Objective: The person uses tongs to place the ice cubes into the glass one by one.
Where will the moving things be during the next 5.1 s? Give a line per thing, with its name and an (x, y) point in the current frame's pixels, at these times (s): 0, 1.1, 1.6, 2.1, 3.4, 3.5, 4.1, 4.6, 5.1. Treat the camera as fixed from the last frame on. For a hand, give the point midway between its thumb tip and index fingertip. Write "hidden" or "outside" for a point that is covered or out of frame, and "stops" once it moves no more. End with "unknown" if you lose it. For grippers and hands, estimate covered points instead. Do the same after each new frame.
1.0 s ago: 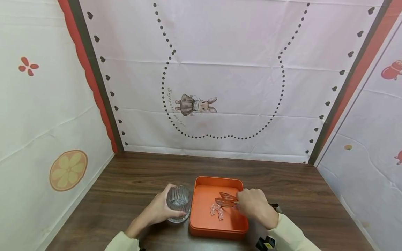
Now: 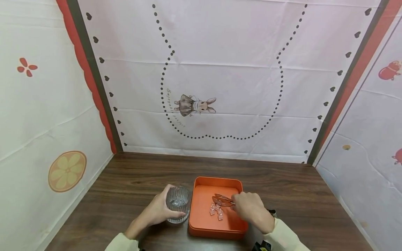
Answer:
metal tongs: (230, 202) (230, 201) (231, 198) (231, 193) (208, 184) (205, 184) (200, 185) (199, 184) (207, 186)
clear ice cube: (219, 202) (219, 201) (218, 194) (216, 189) (189, 180) (185, 180) (180, 182) (180, 193) hidden
right hand: (225, 206) (226, 205) (225, 201) (225, 196) (202, 188) (200, 187) (193, 187) (192, 187) (200, 188)

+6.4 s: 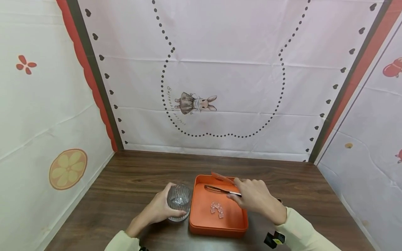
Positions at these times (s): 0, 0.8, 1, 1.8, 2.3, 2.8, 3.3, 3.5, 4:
metal tongs: (231, 188) (236, 200) (235, 199) (232, 199) (231, 200) (231, 197) (232, 191) stops
clear ice cube: (217, 204) (217, 204) (217, 204) (218, 200) (218, 199) (217, 194) (217, 186) stops
right hand: (224, 191) (228, 201) (228, 200) (226, 201) (225, 203) (225, 200) (226, 195) stops

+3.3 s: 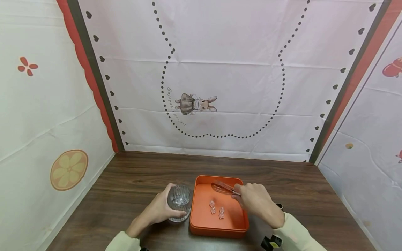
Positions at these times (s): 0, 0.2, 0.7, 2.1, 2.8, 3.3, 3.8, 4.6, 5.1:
metal tongs: (232, 191) (232, 191) (232, 189) (221, 181) (207, 178) (205, 180) (203, 182) (218, 184) (226, 185)
clear ice cube: (217, 187) (217, 187) (216, 184) (203, 175) (186, 174) (185, 176) (181, 181) hidden hidden
right hand: (226, 196) (227, 195) (226, 194) (216, 186) (201, 184) (200, 185) (198, 187) (213, 189) (218, 188)

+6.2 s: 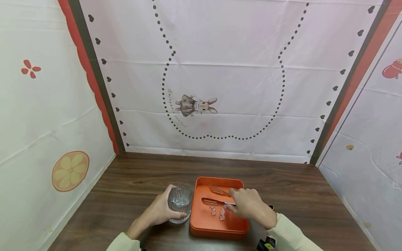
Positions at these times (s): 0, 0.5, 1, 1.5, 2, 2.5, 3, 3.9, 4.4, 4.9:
metal tongs: (227, 199) (227, 200) (227, 203) (227, 202) (227, 202) (227, 202) (227, 202) (226, 202) (226, 197) (227, 186)
clear ice cube: (212, 206) (212, 206) (212, 206) (212, 203) (212, 202) (212, 202) (212, 202) (211, 200) (210, 195) (209, 184)
right hand: (220, 202) (221, 203) (221, 206) (221, 206) (222, 207) (222, 207) (221, 206) (221, 206) (220, 201) (220, 190)

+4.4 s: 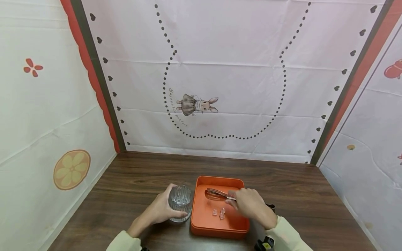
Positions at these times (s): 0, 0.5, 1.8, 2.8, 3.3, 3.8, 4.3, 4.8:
metal tongs: (226, 197) (227, 186) (209, 181) (203, 183) (202, 184) (206, 184) (215, 184) (223, 186)
clear ice cube: (210, 194) (210, 183) (189, 178) (182, 181) (181, 182) hidden hidden hidden
right hand: (220, 200) (221, 190) (204, 185) (196, 186) (196, 189) (198, 187) (207, 188) (215, 190)

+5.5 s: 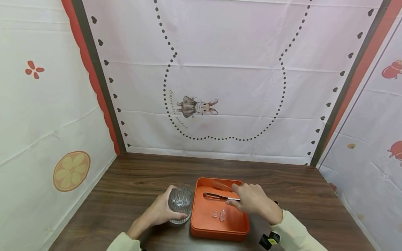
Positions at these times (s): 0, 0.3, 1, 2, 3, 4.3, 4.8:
metal tongs: (229, 194) (230, 199) (231, 207) (228, 205) (226, 204) (227, 202) (227, 192)
clear ice cube: (214, 214) (214, 214) (214, 214) (212, 205) (211, 204) (212, 201) (211, 190)
right hand: (221, 197) (222, 203) (224, 210) (223, 209) (222, 208) (221, 205) (220, 196)

